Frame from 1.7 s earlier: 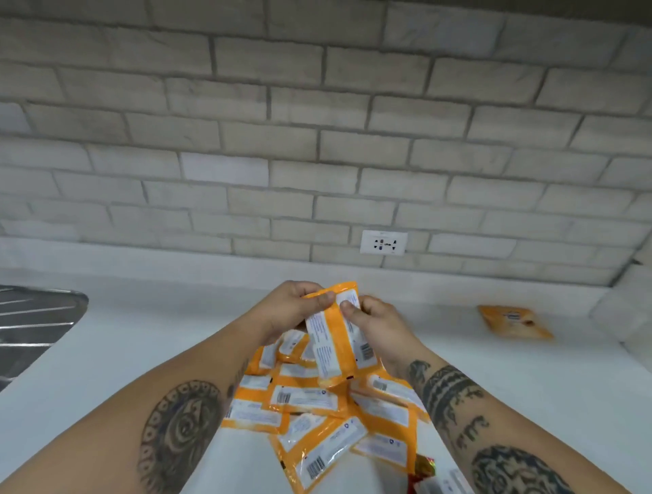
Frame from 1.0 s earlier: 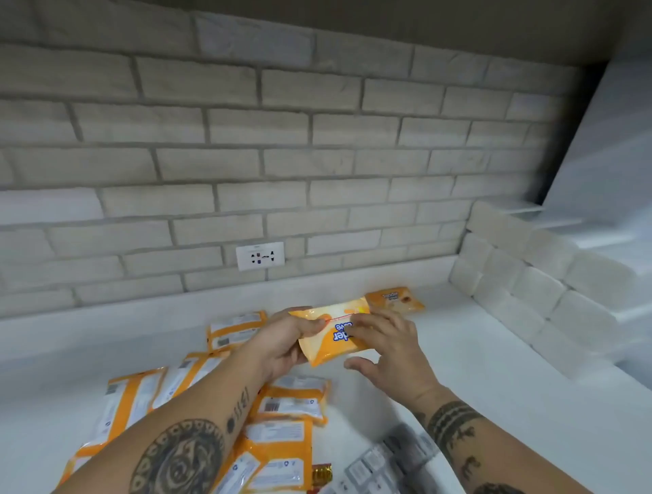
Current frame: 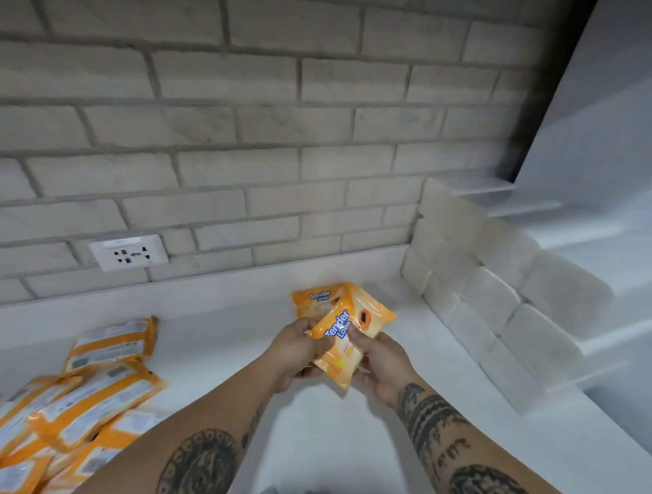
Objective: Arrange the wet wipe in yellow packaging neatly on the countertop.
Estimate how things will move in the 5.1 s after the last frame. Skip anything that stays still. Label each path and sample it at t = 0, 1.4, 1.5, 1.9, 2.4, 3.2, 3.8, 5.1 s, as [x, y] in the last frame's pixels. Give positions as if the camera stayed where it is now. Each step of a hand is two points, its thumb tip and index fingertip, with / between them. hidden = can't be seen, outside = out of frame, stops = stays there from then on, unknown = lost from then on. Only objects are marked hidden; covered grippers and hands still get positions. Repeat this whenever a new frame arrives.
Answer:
yellow wet wipe pack: outside outside outside outside outside outside outside [137, 366]
left hand: [334, 340]/[329, 336] [332, 348]/[332, 332] [332, 349]/[332, 332] [267, 360]/[271, 346] outside outside outside [171, 350]/[196, 303]
right hand: [348, 327]/[345, 330] [344, 332]/[341, 318] [343, 333]/[341, 319] [316, 339]/[311, 334] [14, 455]/[6, 444] outside outside [202, 366]/[219, 341]

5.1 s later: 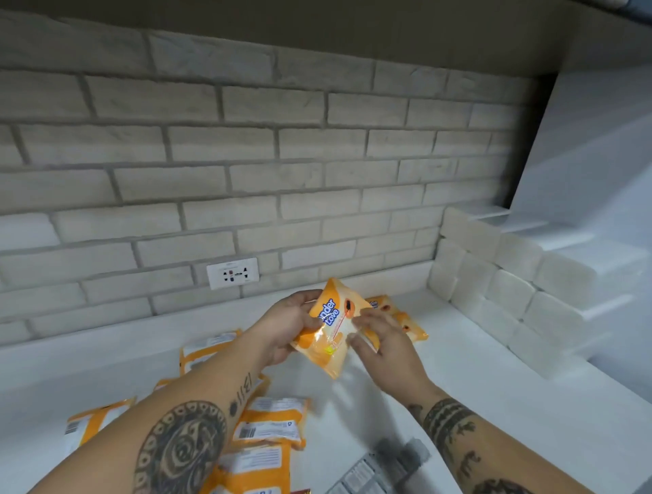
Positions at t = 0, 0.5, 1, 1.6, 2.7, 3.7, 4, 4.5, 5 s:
yellow wet wipe pack: [331, 327] [403, 324] [420, 375] [421, 376] [425, 357] [415, 360] stops
yellow wet wipe pack: [165, 469] [165, 469] [165, 469] [165, 469] [165, 469] outside [147, 445] [184, 353] [222, 361]
left hand: [320, 329]/[328, 298] [389, 318]/[381, 307] [403, 367]/[394, 359] [420, 379]/[413, 364] [346, 371]/[348, 371] [139, 484]/[132, 472] [140, 468]/[160, 417] [184, 347]/[194, 341] [215, 334]/[219, 343]
right hand: [349, 336]/[352, 322] [423, 313]/[423, 320] [443, 364]/[444, 376] [435, 376]/[426, 364] [396, 361]/[390, 355] [164, 452]/[172, 457] [178, 406]/[176, 405] [205, 298]/[217, 325] [243, 321]/[237, 335]

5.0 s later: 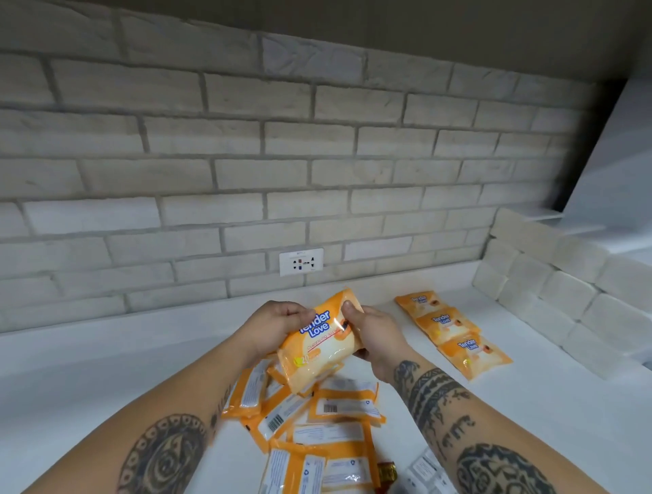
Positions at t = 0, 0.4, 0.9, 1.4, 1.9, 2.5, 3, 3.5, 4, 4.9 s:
yellow wet wipe pack: [321, 339] [374, 327] [430, 316] [435, 300] [421, 301] [420, 302] [425, 300] stops
yellow wet wipe pack: [346, 401] [346, 401] [346, 401] [346, 401] [346, 401] [346, 401] [346, 401] [351, 402] [352, 372] [336, 324]
left hand: [317, 314]/[317, 323] [361, 312]/[360, 315] [427, 310]/[414, 307] [436, 305]/[417, 289] [419, 311]/[416, 307] [419, 309]/[410, 302] [381, 316]/[374, 314] [350, 427]/[339, 388] [343, 400]/[338, 357] [320, 296]/[323, 306]
right hand: [342, 304]/[337, 317] [403, 301]/[394, 310] [449, 311]/[450, 308] [450, 301]/[458, 284] [437, 299]/[434, 291] [437, 299]/[428, 288] [414, 317]/[403, 310] [355, 422]/[354, 392] [365, 388]/[363, 369] [354, 294]/[352, 295]

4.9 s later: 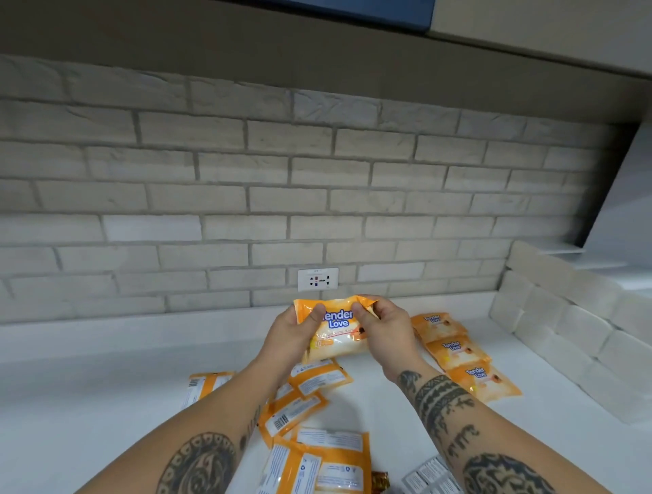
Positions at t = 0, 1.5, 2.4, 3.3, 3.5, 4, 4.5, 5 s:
yellow wet wipe pack: [336, 328] [464, 319] [452, 354] [469, 346] [458, 346] stops
yellow wet wipe pack: [336, 459] hidden hidden hidden hidden [339, 460] [333, 437] [330, 372]
left hand: [323, 303]/[327, 313] [461, 308]/[451, 305] [455, 353]/[442, 340] [411, 351]/[402, 347] [372, 359]/[369, 361] [309, 484]/[289, 445] [297, 414]/[287, 424] [301, 329]/[300, 357]
right hand: [354, 304]/[352, 304] [487, 313]/[500, 297] [467, 343]/[467, 334] [444, 345]/[439, 333] [407, 357]/[401, 346] [326, 477]/[329, 432] [330, 429]/[341, 415] [338, 355]/[345, 350]

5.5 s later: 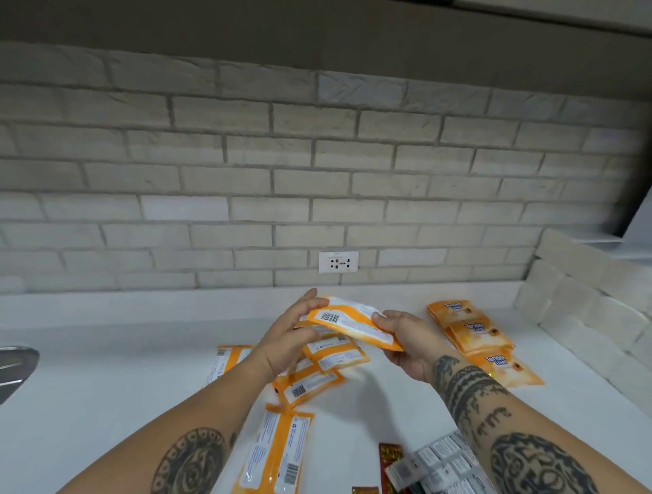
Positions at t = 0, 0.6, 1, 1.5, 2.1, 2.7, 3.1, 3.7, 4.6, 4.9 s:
yellow wet wipe pack: [351, 323] [363, 327] [422, 340] [498, 354] [502, 366] stops
yellow wet wipe pack: [275, 451] [275, 451] [275, 451] [275, 451] [275, 451] [275, 451] [275, 451] [275, 457] [275, 388] [312, 357]
left hand: [319, 337]/[330, 305] [343, 312]/[345, 319] [406, 333]/[403, 332] [492, 362]/[479, 335] [496, 366]/[478, 351] [476, 350]/[465, 343] [345, 360]/[344, 361] [278, 438]/[260, 417] [257, 369]/[256, 360] [293, 329]/[292, 330]
right hand: [370, 318]/[374, 319] [394, 314]/[380, 329] [451, 334]/[448, 334] [511, 362]/[514, 348] [520, 359]/[510, 352] [512, 349]/[503, 344] [398, 350]/[391, 343] [283, 394]/[285, 400] [273, 385]/[280, 389] [319, 361]/[323, 356]

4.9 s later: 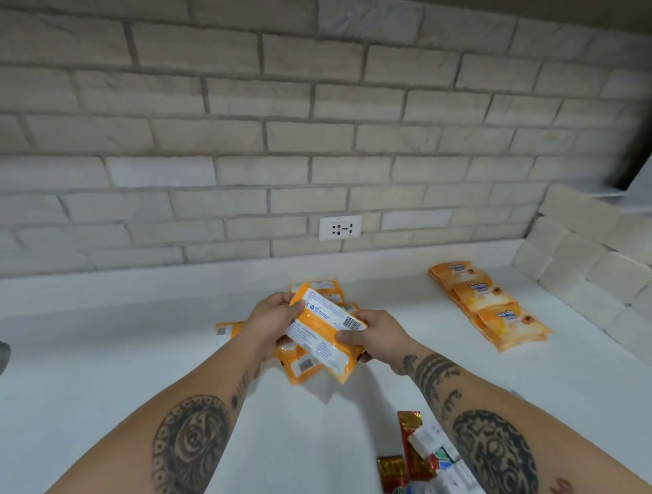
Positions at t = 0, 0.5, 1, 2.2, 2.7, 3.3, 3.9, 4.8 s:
yellow wet wipe pack: [326, 332] [433, 296] [474, 273] [456, 268] [452, 274] [460, 272] stops
yellow wet wipe pack: [341, 322] [341, 322] [341, 322] [341, 322] [341, 322] [341, 322] [345, 327] [370, 280]
left hand: [304, 304]/[303, 305] [425, 308]/[432, 286] [470, 265]/[473, 266] [457, 269]/[442, 255] [459, 272]/[449, 269] [408, 290]/[401, 287] [345, 341]/[339, 333] [368, 264]/[355, 266]
right hand: [336, 337]/[340, 331] [455, 287]/[452, 296] [517, 257]/[503, 269] [485, 259]/[482, 254] [479, 266]/[473, 268] [442, 273]/[438, 267] [358, 327]/[361, 320] [389, 247]/[385, 255]

